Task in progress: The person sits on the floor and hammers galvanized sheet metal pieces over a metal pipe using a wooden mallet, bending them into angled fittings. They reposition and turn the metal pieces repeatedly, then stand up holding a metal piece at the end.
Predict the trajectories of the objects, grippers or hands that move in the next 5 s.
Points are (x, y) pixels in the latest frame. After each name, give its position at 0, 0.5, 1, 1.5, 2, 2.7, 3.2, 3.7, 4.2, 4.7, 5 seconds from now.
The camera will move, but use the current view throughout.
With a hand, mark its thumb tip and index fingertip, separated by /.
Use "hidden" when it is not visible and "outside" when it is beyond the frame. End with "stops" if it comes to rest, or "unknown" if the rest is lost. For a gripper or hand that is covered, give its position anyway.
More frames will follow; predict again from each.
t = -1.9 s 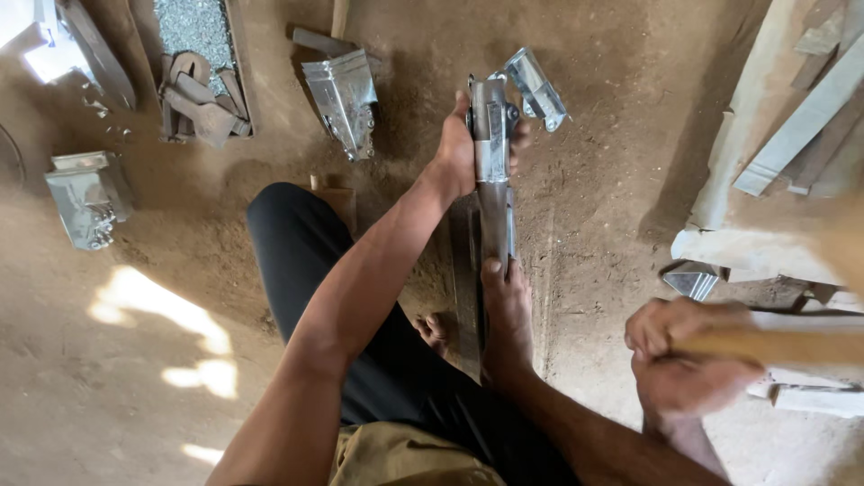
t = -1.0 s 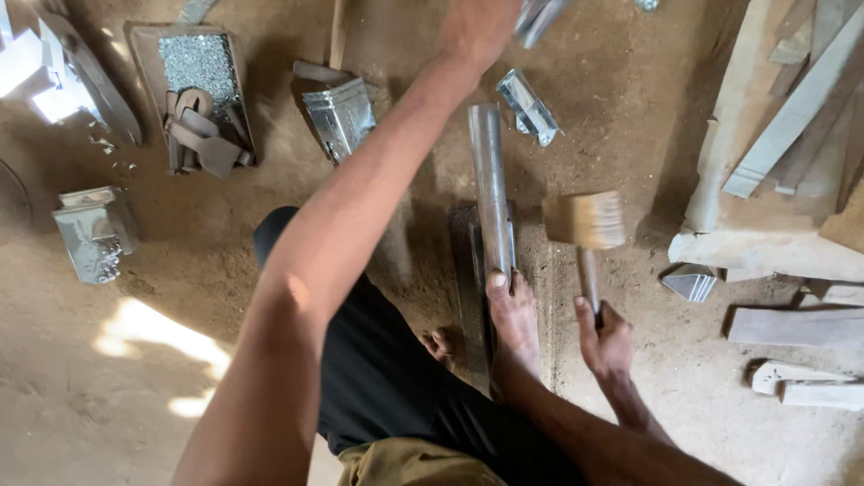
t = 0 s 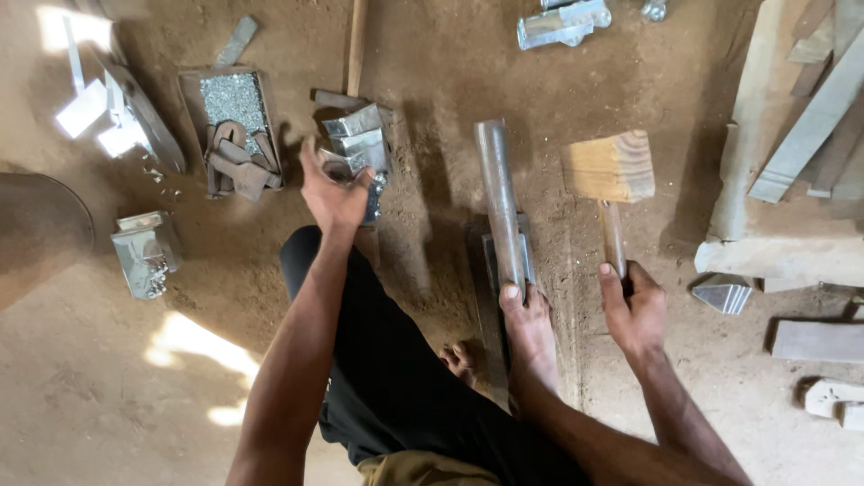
wooden mallet: (607, 170) (764, 201) (729, 193) (556, 146) (730, 134) (643, 217) (663, 202) (766, 263) (620, 176) (701, 198) (635, 198)
galvanized sheet metal fitting: (356, 165) (508, 191) (507, 180) (498, 187) (501, 169) (486, 146) (505, 156) (509, 154) (503, 152) stops
left hand: (369, 171)/(304, 135) (480, 119)/(479, 141) (442, 97)/(474, 128) (443, 93)/(509, 117) (460, 80)/(544, 110) (499, 201)/(527, 140) (454, 129)/(456, 138) (452, 125)/(487, 142) (464, 116)/(531, 141) (468, 111)/(535, 137) (475, 136)/(520, 148)
right hand: (610, 271)/(608, 286) (683, 301)/(658, 293) (638, 243)/(627, 239) (578, 212)/(573, 220) (637, 223)/(608, 228) (632, 281)/(618, 309) (654, 293)/(641, 312) (656, 307)/(631, 310) (606, 264)/(593, 279) (607, 255)/(599, 276) (604, 264)/(595, 286)

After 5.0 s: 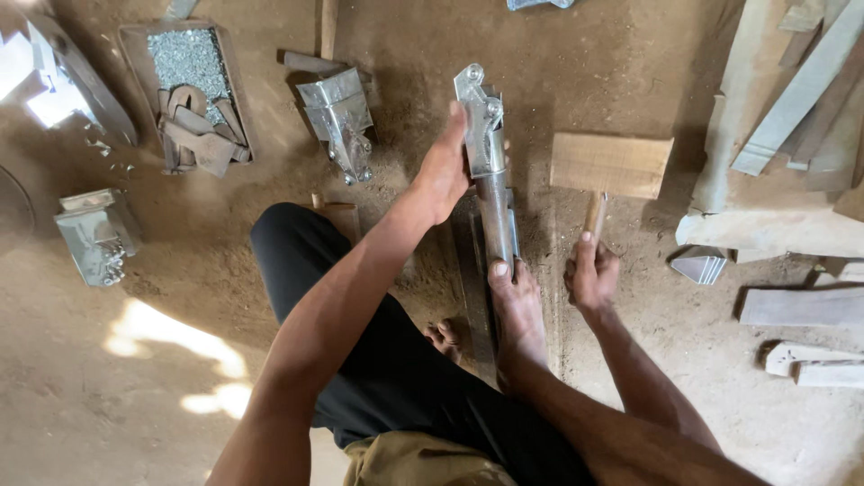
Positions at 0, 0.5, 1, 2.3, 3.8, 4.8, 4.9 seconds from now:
wooden mallet: (610, 167) (625, 155) (557, 165) (543, 144) (596, 124) (709, 103) (726, 194)
galvanized sheet metal fitting: (339, 121) (339, 121) (339, 121) (339, 121) (489, 169) (480, 160) (480, 159)
left hand: (452, 104)/(497, 116) (420, 92)/(480, 113) (431, 89)/(471, 100) (450, 91)/(497, 104) (507, 152)/(439, 109) (419, 56)/(465, 95) (420, 57)/(468, 92)
right hand: (580, 234)/(571, 257) (595, 233)/(586, 251) (557, 252)/(551, 269) (556, 240)/(554, 258) (604, 231)/(594, 255) (623, 194)/(603, 203) (623, 216)/(608, 212)

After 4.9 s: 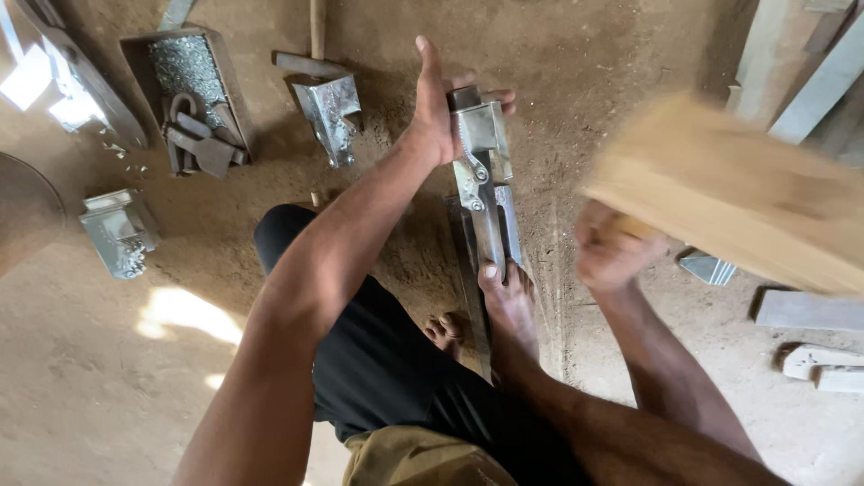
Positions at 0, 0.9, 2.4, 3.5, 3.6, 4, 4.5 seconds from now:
wooden mallet: (729, 196) (620, 121) (590, 162) (729, 161) (789, 239) (808, 367) (614, 172)
galvanized sheet metal fitting: (481, 151) (474, 147) (480, 117) (473, 126) stops
left hand: (413, 49)/(468, 81) (496, 98)/(480, 91) (432, 83)/(483, 105) (422, 86)/(507, 101) (424, 86)/(505, 95) (442, 84)/(469, 108) (428, 87)/(485, 104)
right hand: (617, 218)/(605, 211) (603, 204)/(587, 234) (580, 257)/(579, 247) (635, 264)/(619, 273) (627, 303)/(612, 296) (710, 340)/(661, 323) (587, 265)/(580, 283)

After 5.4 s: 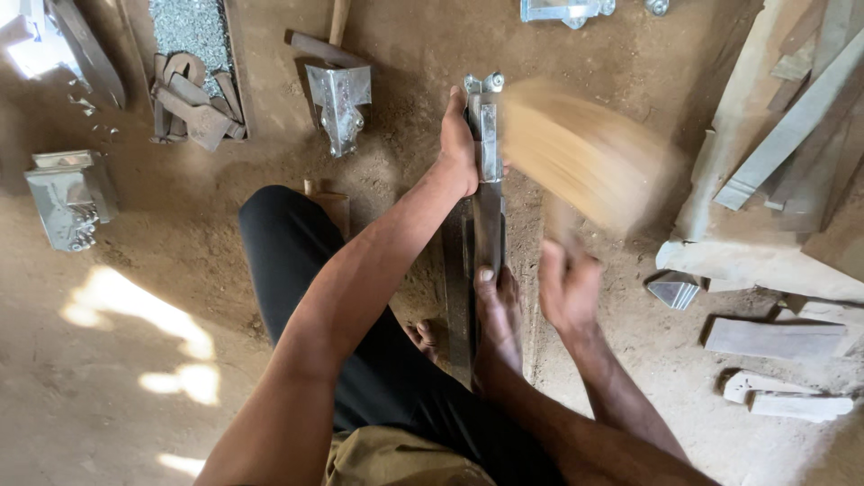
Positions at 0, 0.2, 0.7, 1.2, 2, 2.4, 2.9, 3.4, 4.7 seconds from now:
wooden mallet: (583, 159) (588, 183) (571, 221) (747, 207) (629, 114) (706, 161) (573, 108) (614, 203) (726, 187)
galvanized sheet metal fitting: (485, 127) (486, 50) (477, 24) outside stops
galvanized sheet metal fitting: (339, 105) (339, 105) (350, 121) (487, 177) (474, 162) (474, 151) (476, 145) (477, 103) (485, 122)
left hand: (448, 94)/(502, 123) (453, 25)/(504, 51) (356, 131)/(346, 117) (456, 87)/(451, 107) (428, 49)/(472, 84) (438, 38)/(516, 77) (414, 50)/(481, 73) (479, 180)/(513, 104) (442, 82)/(502, 102)
right hand: (563, 256)/(553, 256) (565, 268)/(558, 286) (555, 298)/(558, 315) (657, 299)/(639, 285) (588, 213)/(566, 234) (599, 226)/(569, 233) (563, 198)/(546, 226) (594, 278)/(575, 301) (595, 258)/(569, 271)

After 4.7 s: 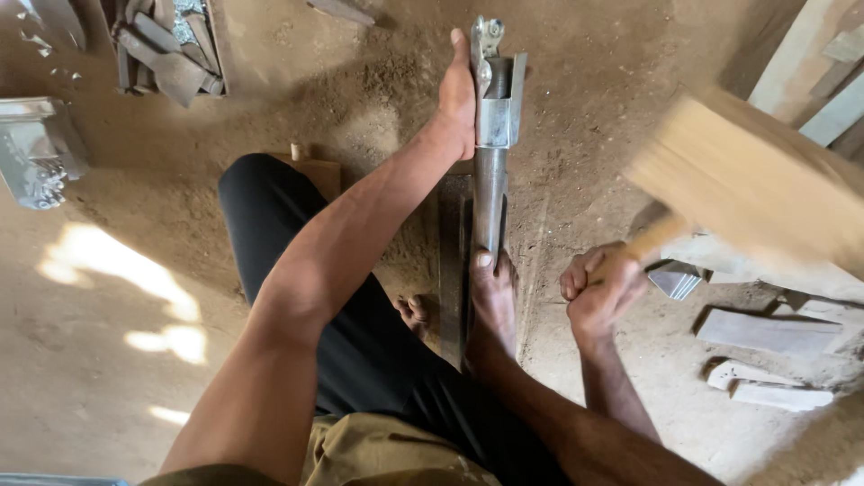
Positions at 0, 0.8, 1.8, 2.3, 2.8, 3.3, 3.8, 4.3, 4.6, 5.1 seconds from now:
wooden mallet: (749, 182) (623, 159) (617, 175) (846, 378) (743, 215) (608, 186) (632, 189) (622, 195) (604, 196) (595, 193)
stack of sheet metal blanks: (34, 153) (34, 153) (34, 153) (34, 153) (34, 153) (34, 153) (33, 144) (40, 190) (102, 156) (377, 84)
left hand: (451, 39)/(516, 66) (443, 54)/(500, 88) (455, 59)/(487, 91) (467, 32)/(541, 83) (465, 40)/(528, 98) outside (35, 162)/outside (67, 189)/(22, 163) (123, 180)/(68, 150) (394, 101)/(344, 36)
right hand: (599, 247)/(571, 258) (592, 237)/(576, 259) (561, 260)/(552, 278) (748, 374)/(684, 331) (583, 260)/(568, 261) (576, 261)/(575, 279) (597, 270)/(594, 289) (589, 276)/(585, 292) (574, 275)/(571, 291) (562, 270)/(560, 284)

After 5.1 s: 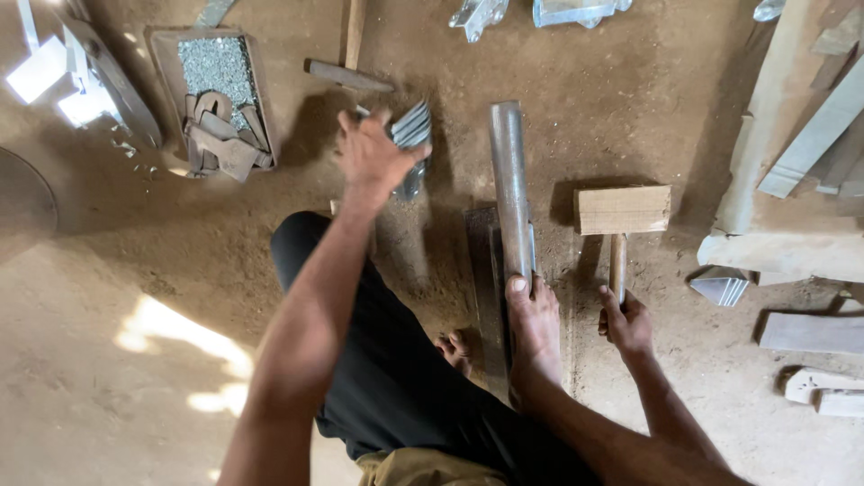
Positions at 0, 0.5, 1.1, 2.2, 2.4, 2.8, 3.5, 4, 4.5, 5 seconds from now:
wooden mallet: (622, 212) (635, 187) (796, 299) (743, 187) (647, 95) (742, 105) (653, 198) (764, 244) (743, 318) (733, 172)
galvanized sheet metal fitting: hidden (376, 162) (513, 181) (498, 166) (499, 160) (505, 153) (503, 122) (505, 139) (506, 143) (499, 142)
left hand: (423, 153)/(377, 107) (414, 176)/(332, 123) (450, 92)/(469, 126) (454, 65)/(528, 104) (461, 61)/(539, 100) (459, 55)/(547, 89) (528, 214)/(537, 143) (453, 104)/(456, 116) (450, 101)/(495, 129) (464, 99)/(533, 123)
right hand: (602, 290)/(603, 305) (608, 278)/(617, 274) (684, 323)/(660, 296) (648, 229)/(608, 226) (621, 195)/(594, 223) (633, 201)/(597, 221) (633, 270)/(610, 299) (692, 330)/(670, 349) (632, 306)/(615, 314) (632, 262)/(609, 281)

